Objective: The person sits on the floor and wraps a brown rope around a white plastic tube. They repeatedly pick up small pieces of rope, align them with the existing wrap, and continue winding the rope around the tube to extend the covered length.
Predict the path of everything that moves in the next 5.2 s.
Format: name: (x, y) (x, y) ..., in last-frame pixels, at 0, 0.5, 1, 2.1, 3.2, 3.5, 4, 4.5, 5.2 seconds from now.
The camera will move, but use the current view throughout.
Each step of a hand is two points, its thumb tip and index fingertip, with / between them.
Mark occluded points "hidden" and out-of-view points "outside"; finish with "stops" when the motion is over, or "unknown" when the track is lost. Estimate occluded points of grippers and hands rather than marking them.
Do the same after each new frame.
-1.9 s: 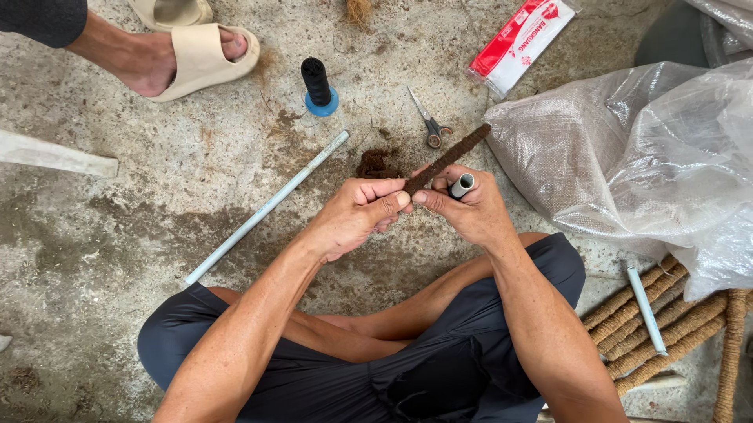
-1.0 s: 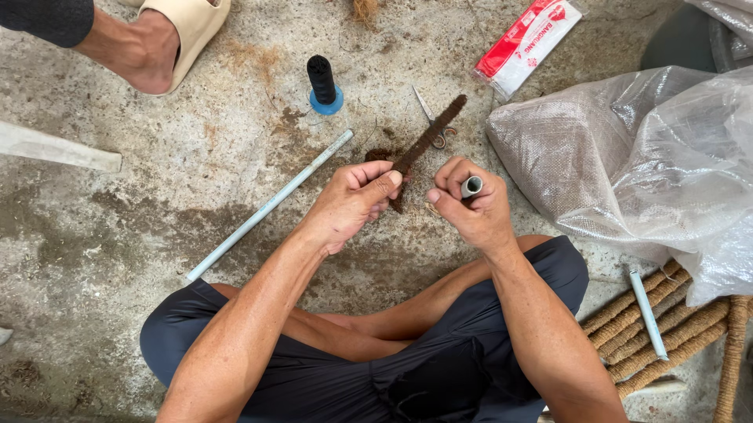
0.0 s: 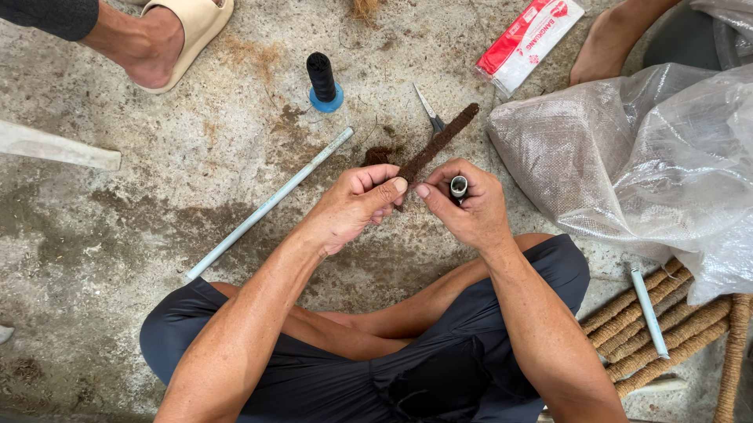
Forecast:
thin stick wrapped in dark brown fiber: (407, 174) (394, 163) (375, 172) (354, 205) (362, 180) (362, 182) (361, 190) (361, 191) (364, 195)
short white plastic tube: (459, 188) (432, 218) (415, 217) (438, 188) (414, 209) (400, 216) (393, 219) (372, 228) (365, 227)
left hand: (404, 184)/(411, 187) (396, 173)/(402, 183) (383, 180)/(387, 180) (380, 225)/(385, 222) (376, 178)/(382, 172) (371, 184)/(375, 175) (368, 188)/(371, 174) (373, 195)/(383, 177) (371, 201)/(387, 184)
right hand: (421, 189)/(430, 188) (406, 212)/(424, 212) (405, 216)/(414, 212) (408, 200)/(431, 198) (396, 206)/(409, 204) (385, 217)/(398, 210) (386, 221)/(394, 211) (374, 231)/(381, 223) (368, 237)/(373, 221)

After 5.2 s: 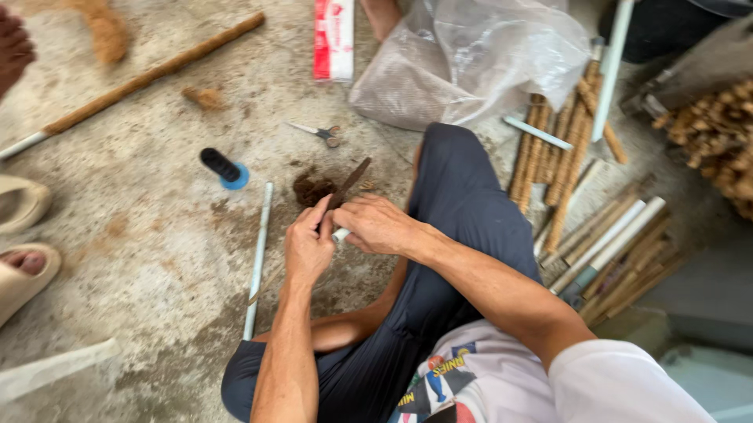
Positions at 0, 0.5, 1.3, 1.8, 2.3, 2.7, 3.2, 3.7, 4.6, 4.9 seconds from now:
thin stick wrapped in dark brown fiber: (322, 216) (320, 199) (315, 212) (314, 232) (335, 233) (323, 202) (318, 192) (321, 191) (311, 198) (295, 211)
short white plastic tube: (341, 235) (359, 212) (358, 201) (358, 193) (358, 184) (347, 166) (354, 171) (353, 176) (348, 192) (352, 213)
left hand: (330, 216)/(330, 196) (327, 198)/(321, 179) (327, 203)/(321, 190) (335, 223)/(337, 217) (358, 226)/(364, 219) (329, 197)/(334, 193) (318, 193)/(318, 194) (316, 193)/(319, 193) (318, 195)/(311, 192) (303, 201)/(299, 204)
right hand: (349, 240)/(343, 225) (366, 215)/(356, 204) (362, 200)/(352, 190) (353, 208)/(353, 194) (361, 212)/(370, 199) (336, 177)/(349, 187) (342, 187)/(352, 186) (333, 193)/(353, 188) (330, 205)/(342, 194) (338, 226)/(354, 210)

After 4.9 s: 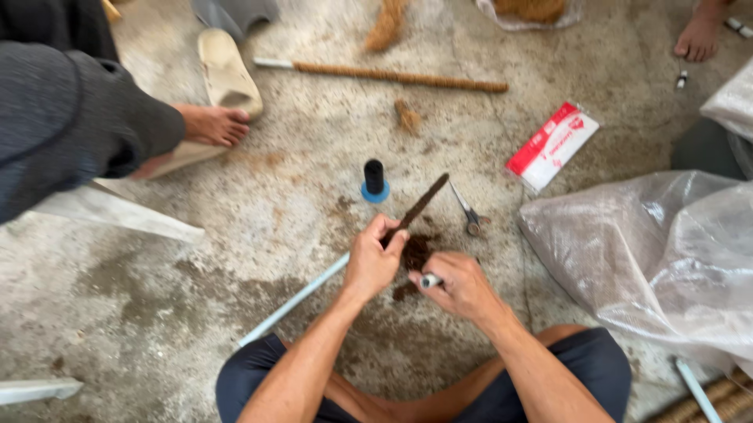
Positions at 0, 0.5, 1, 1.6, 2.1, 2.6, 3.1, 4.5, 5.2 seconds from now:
thin stick wrapped in dark brown fiber: (391, 235) (377, 239) (388, 241) (388, 268) (393, 278) (380, 234) (376, 254) (379, 234) (369, 257)
short white plastic tube: (432, 281) (411, 285) (422, 297) (448, 276) (457, 248) (429, 263) (413, 293) (422, 276) (425, 298)
left hand: (404, 234)/(399, 232) (392, 235)/(391, 230) (402, 245)/(404, 237) (401, 276)/(413, 276) (415, 296)/(422, 292) (394, 233)/(388, 232) (386, 256)/(396, 255) (394, 234)/(390, 235) (386, 261)/(390, 262)
right hand: (411, 280)/(435, 280) (413, 288)/(418, 280) (427, 293)/(427, 286) (428, 264)/(449, 269) (430, 260)/(455, 263) (406, 267)/(424, 276) (412, 287)/(419, 284) (404, 274)/(424, 278) (409, 277)/(428, 287)

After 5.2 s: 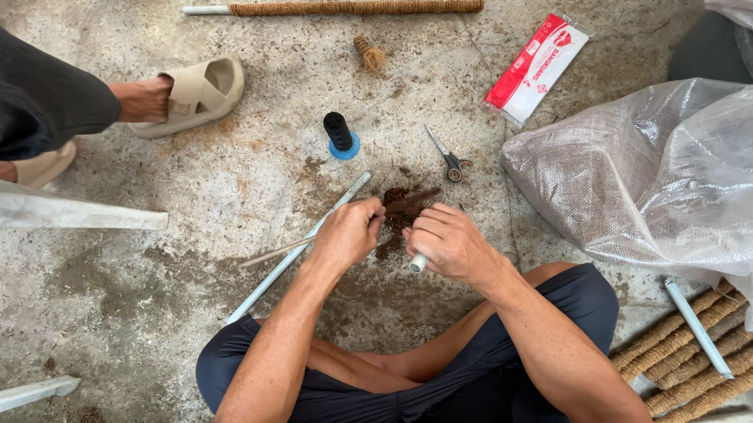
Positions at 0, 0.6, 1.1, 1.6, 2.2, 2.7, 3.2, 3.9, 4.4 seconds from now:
thin stick wrapped in dark brown fiber: (359, 221) (382, 252) (369, 206) (356, 196) (361, 203) (368, 231) (380, 248) (373, 201) (373, 224)
short white plastic tube: (419, 262) (448, 200) (443, 196) (411, 252) (406, 262) (425, 259) (448, 214) (429, 224) (412, 259)
left hand: (378, 223)/(382, 223) (407, 264)/(402, 263) (386, 207)/(375, 206) (374, 188)/(361, 176) (380, 197)/(375, 195) (400, 234)/(399, 229) (410, 262)/(408, 259) (388, 197)/(379, 196) (390, 221)/(392, 218)
right hand: (400, 241)/(421, 250) (420, 206)/(444, 214) (416, 203)/(437, 216) (407, 254)/(412, 250) (407, 259)/(409, 252) (407, 235)/(424, 244) (421, 222)/(446, 222) (406, 229)/(421, 237) (415, 254)/(414, 249)

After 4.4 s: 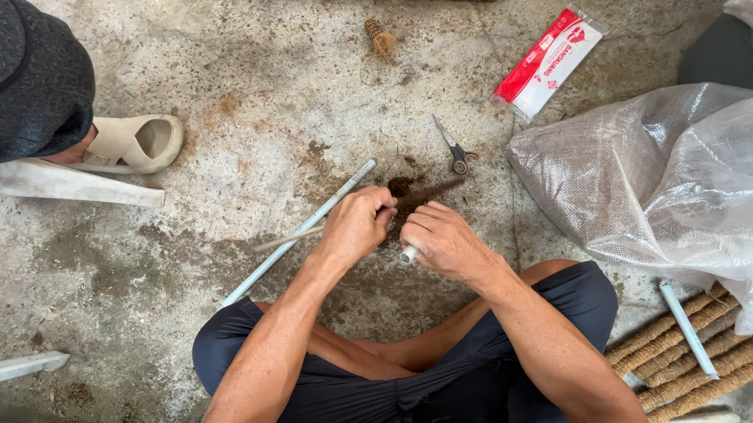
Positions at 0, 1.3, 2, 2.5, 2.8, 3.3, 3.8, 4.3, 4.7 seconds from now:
thin stick wrapped in dark brown fiber: (371, 216) (382, 200) (369, 197) (375, 231) (392, 242) (386, 193) (378, 200) (373, 228) (383, 239)
short white plastic tube: (409, 253) (418, 224) (408, 255) (440, 218) (452, 196) (439, 210) (410, 249) (424, 245) (445, 220)
left hand: (388, 214)/(390, 211) (396, 202)/(393, 198) (380, 197)/(383, 196) (396, 245)/(402, 247) (410, 255)/(410, 251) (387, 199)/(388, 187) (394, 199)/(387, 182) (391, 228)/(401, 213) (398, 254)/(410, 236)
right hand: (412, 248)/(413, 243) (396, 229)/(411, 231) (407, 252)/(412, 246) (419, 214)/(440, 220) (424, 210)/(449, 214) (413, 211)/(430, 227) (411, 248)/(413, 242) (422, 242)/(424, 237) (424, 237)/(443, 235)

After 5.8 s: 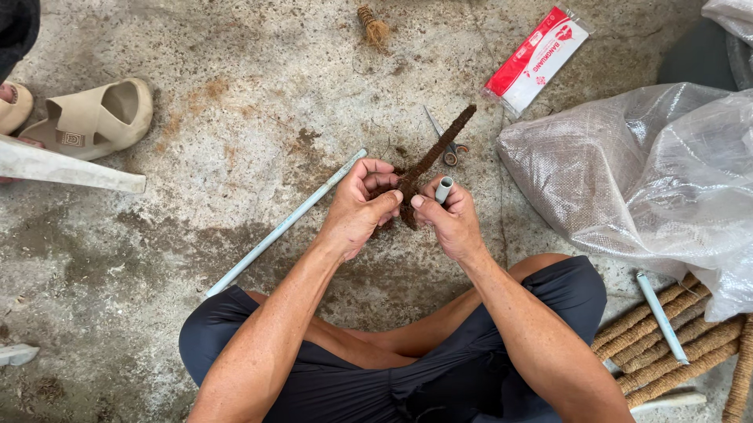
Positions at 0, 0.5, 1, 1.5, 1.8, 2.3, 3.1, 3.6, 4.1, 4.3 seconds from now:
thin stick wrapped in dark brown fiber: (404, 184) (411, 187) (423, 185) (443, 176) (473, 161) (470, 159) (461, 161) (458, 160) (456, 170) (459, 173)
short white plastic tube: (444, 190) (455, 184) (468, 176) (486, 170) (509, 163) (500, 164) (486, 168) (484, 167) (487, 173) (495, 170)
left hand: (399, 196)/(392, 172) (405, 204)/(401, 178) (399, 192)/(407, 182) (386, 183)/(388, 164) (376, 200)/(383, 190) (380, 209)/(382, 196) (382, 215)/(385, 194) (380, 210)/(378, 204) (400, 193)/(401, 193) (399, 190)/(397, 188)
right hand: (417, 200)/(430, 204) (430, 184)/(419, 185) (445, 173)/(434, 175) (455, 168)/(447, 172) (481, 156)/(480, 164) (470, 159)/(476, 169) (457, 163)/(476, 185) (452, 161)/(474, 185) (459, 171)/(459, 178) (470, 169)/(464, 174)

